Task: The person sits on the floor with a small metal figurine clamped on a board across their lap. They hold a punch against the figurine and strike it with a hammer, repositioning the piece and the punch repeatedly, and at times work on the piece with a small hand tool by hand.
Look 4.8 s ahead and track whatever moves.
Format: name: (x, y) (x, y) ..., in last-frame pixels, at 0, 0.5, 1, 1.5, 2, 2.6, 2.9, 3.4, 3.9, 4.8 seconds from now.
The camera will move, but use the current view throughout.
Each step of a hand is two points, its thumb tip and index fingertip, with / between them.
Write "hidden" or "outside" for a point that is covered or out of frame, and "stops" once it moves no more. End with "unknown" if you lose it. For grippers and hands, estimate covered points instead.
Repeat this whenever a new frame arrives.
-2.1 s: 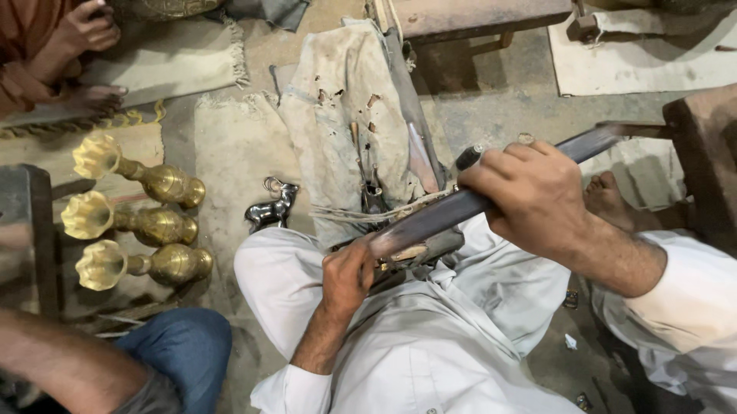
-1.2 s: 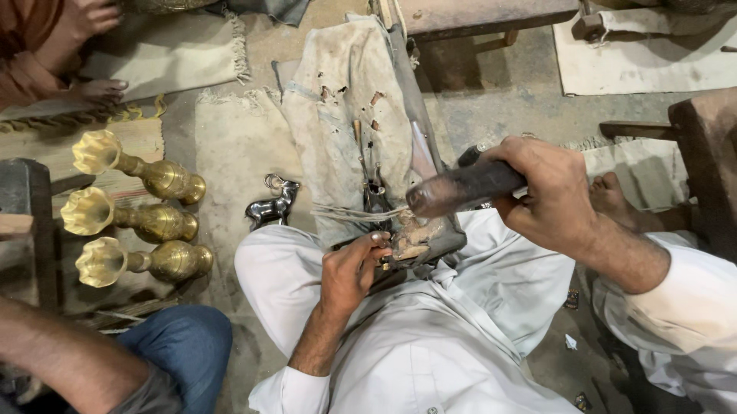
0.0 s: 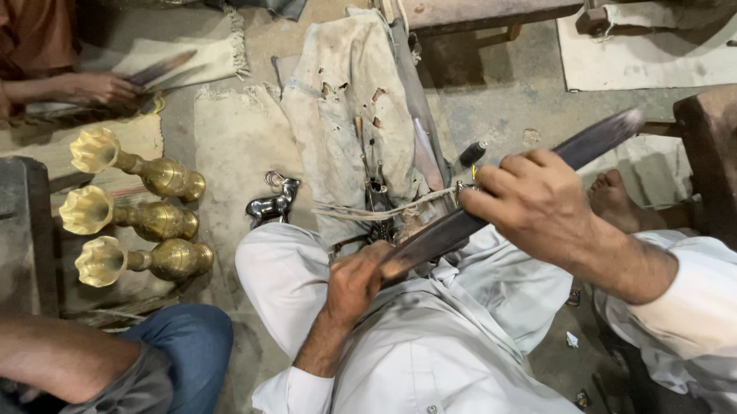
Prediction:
small punch with brown handle: (368, 254) (345, 245) (322, 236) hidden hidden hidden hidden hidden hidden hidden
engraved metal deer figurine: (381, 223) (381, 223) (381, 223) (381, 223) (383, 221) (413, 219) (458, 236) (394, 196) (394, 204) (395, 210)
looped clamping rope: (378, 214) (378, 214) (378, 214) (378, 215) (365, 209) (388, 196) (404, 193) (411, 246) (390, 204) (352, 191)
left hand: (374, 263)/(386, 242) (379, 259)/(385, 246) (326, 239)/(323, 237) (332, 177)/(332, 165) (293, 154)/(291, 146) (362, 229)/(371, 199) (359, 219)/(363, 208) (387, 278)/(390, 266) (345, 231)/(357, 204) (269, 180)/(262, 171)
right hand: (482, 202)/(476, 193) (493, 202)/(480, 190) (500, 218)/(507, 201) (401, 294)/(393, 262) (392, 267)/(391, 254) (456, 206)/(447, 185) (488, 208)/(470, 196) (409, 158)/(395, 154) (405, 165)/(407, 156) (418, 210)/(428, 179)

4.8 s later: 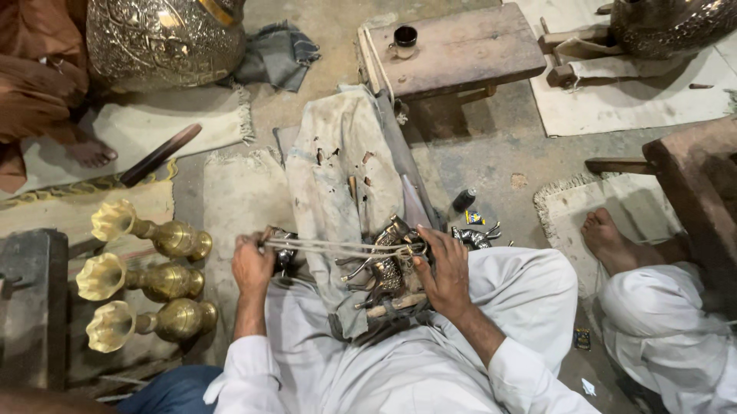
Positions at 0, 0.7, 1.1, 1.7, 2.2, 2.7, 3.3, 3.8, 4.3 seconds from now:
dark wooden striking bar: hidden hidden hidden hidden hidden (457, 221) (494, 234) (528, 178) (521, 169)
small punch with brown handle: hidden hidden hidden hidden (278, 252) (331, 226) (406, 201) (408, 206) (402, 207)
looped clamping rope: (346, 247) (362, 251) (362, 252) (422, 242) stops
left hand: (272, 235)/(266, 226) (341, 225)/(336, 217) (341, 223)/(338, 214) (306, 247)/(307, 232) (303, 263)/(292, 247) (356, 246)/(346, 226) (411, 217)/(404, 197) (411, 217)/(404, 202) (408, 217)/(397, 206)
right hand: (415, 257)/(423, 227) (417, 259)/(425, 229) (419, 258)/(427, 229) (429, 246)/(431, 219) (430, 249)/(432, 237) (434, 213)/(456, 177) (485, 245)/(472, 227) (518, 186)/(499, 158) (512, 176)/(497, 152)

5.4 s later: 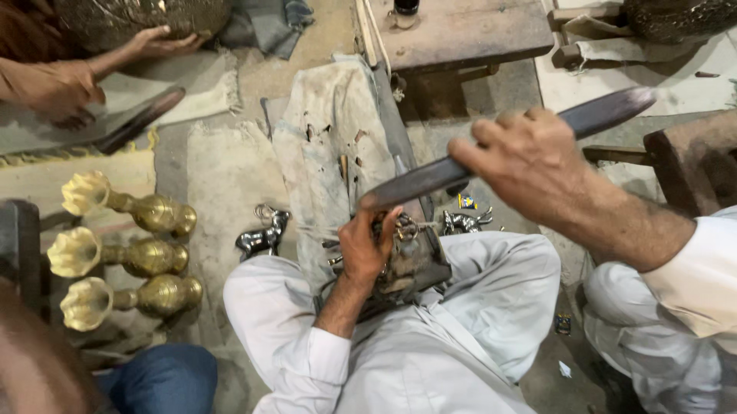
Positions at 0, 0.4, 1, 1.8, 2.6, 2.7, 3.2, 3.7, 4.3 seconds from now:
dark wooden striking bar: (507, 148) (503, 155) (506, 142) (523, 150) (533, 187) (508, 183) (502, 137) (510, 137) (501, 115)
left hand: (394, 209)/(381, 207) (384, 206)/(373, 203) (391, 204)/(377, 199) (406, 203)/(399, 192) (390, 197)/(382, 185) (386, 197)/(375, 185) (392, 196)/(376, 190) (391, 193)/(383, 179) (390, 195)/(381, 181)
right hand: (477, 157)/(468, 146) (486, 168)/(470, 143) (471, 149)/(451, 134) (515, 161)/(493, 138) (516, 204)/(512, 172) (507, 204)/(503, 171) (486, 139)/(466, 124) (494, 141)/(476, 119) (491, 130)/(465, 102)

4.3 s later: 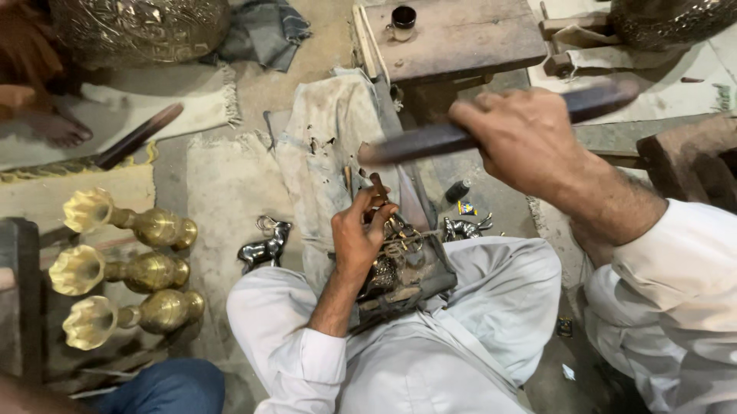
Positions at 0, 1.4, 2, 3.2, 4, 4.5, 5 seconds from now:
dark wooden striking bar: (500, 124) (514, 140) (490, 149) (489, 164) (494, 165) (507, 228) hidden
small punch with brown handle: (380, 190) (383, 203) (387, 208) (398, 224) (391, 229) (266, 236) hidden
looped clamping rope: (415, 238) (415, 238) (415, 238) (415, 238) (415, 238) (415, 238) (359, 247)
left hand: (392, 204)/(382, 190) (392, 212)/(384, 200) (393, 216)/(386, 203) (393, 230)/(394, 220) (388, 235)/(388, 228) (276, 229)/(278, 225) (331, 210)/(327, 204)
right hand: (491, 139)/(465, 112) (495, 154)/(478, 134) (491, 160)/(480, 143) (502, 174)/(490, 152) (497, 179)/(484, 161) (494, 253)/(495, 230) (403, 254)/(415, 231)

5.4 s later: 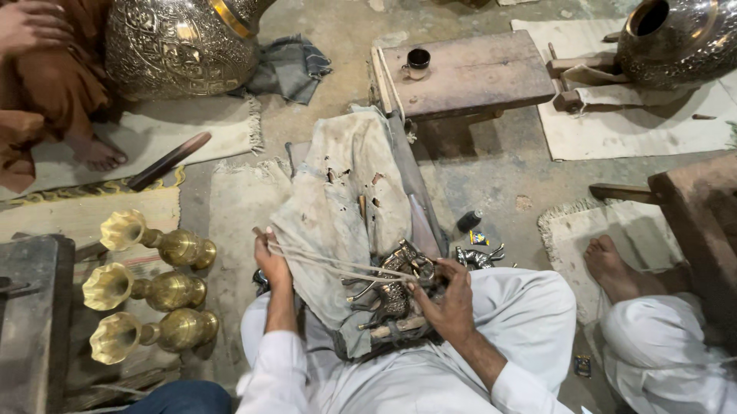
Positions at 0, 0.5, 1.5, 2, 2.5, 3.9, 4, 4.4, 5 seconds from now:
engraved metal deer figurine: (394, 287) (394, 282) (382, 280) (375, 295) (383, 286) (365, 284) stops
looped clamping rope: (348, 267) (362, 293) (372, 234) (372, 234) (372, 234) (392, 275) (392, 278) (382, 279) (370, 283)
left hand: (266, 212)/(270, 219) (312, 262)/(309, 257) (399, 310)/(387, 287) (337, 285)/(347, 274) (340, 285)/(341, 273) (361, 295)/(351, 286) (362, 292)/(353, 284) (343, 285)/(331, 282) (337, 287)/(328, 288)
right hand: (410, 283)/(441, 254) (424, 302)/(421, 301) (410, 281)/(402, 271) (385, 339)/(395, 257) (413, 314)/(394, 259) (412, 273)/(424, 259) (412, 280)/(420, 264) (408, 282)/(404, 267) (401, 308)/(401, 268)

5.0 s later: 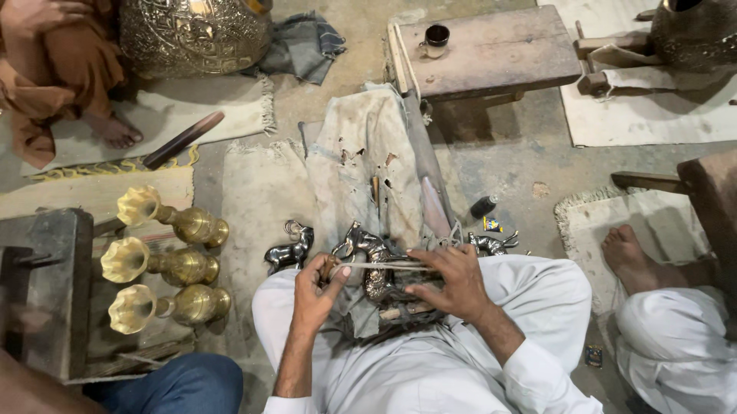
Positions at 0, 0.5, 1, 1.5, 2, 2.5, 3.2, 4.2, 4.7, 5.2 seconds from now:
small punch with brown handle: hidden hidden hidden hidden hidden hidden (361, 185) (314, 216) (305, 226) (333, 216)
looped clamping rope: (380, 266) (370, 278) (382, 281) (383, 281) (383, 280) (393, 280) stops
left hand: (347, 269)/(338, 270) (308, 244)/(309, 229) (328, 195)/(330, 199) (343, 219)/(341, 212) (353, 200)/(353, 200) (305, 205)/(295, 199) (374, 200)/(341, 175) (319, 228)/(321, 211) (327, 240)/(313, 221) (351, 233)/(340, 219)
right hand: (410, 292)/(412, 253) (406, 296)/(412, 252) (406, 298)/(416, 252) (407, 297)/(418, 252) (409, 301)/(420, 254) (412, 299)/(421, 255) (413, 293)/(419, 255) (462, 251)/(463, 238) (448, 262)/(454, 251) (470, 240)/(467, 237)

